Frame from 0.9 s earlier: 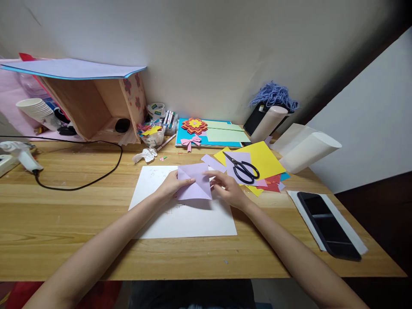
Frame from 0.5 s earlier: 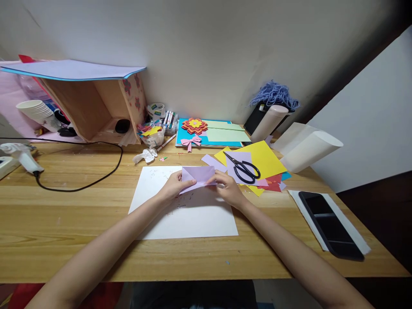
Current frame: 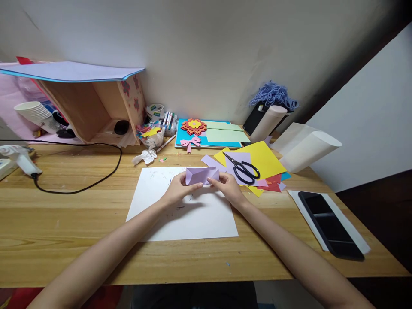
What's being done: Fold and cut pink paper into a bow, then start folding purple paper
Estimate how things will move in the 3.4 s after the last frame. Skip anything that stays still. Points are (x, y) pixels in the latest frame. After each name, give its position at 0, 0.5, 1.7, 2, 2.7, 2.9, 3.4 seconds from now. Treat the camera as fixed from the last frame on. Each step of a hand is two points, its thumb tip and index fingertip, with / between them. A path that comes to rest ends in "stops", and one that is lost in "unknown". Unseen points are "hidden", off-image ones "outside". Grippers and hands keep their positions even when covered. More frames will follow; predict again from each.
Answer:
left hand: (200, 181)/(200, 175) (202, 182)/(198, 179) (197, 177)/(196, 180) (199, 183)/(195, 186) stops
right hand: (209, 179)/(207, 180) (212, 175)/(218, 174) (211, 176)/(214, 180) (210, 178)/(211, 180) (199, 193)/(198, 193) (201, 188)/(199, 194) (204, 181)/(203, 188)

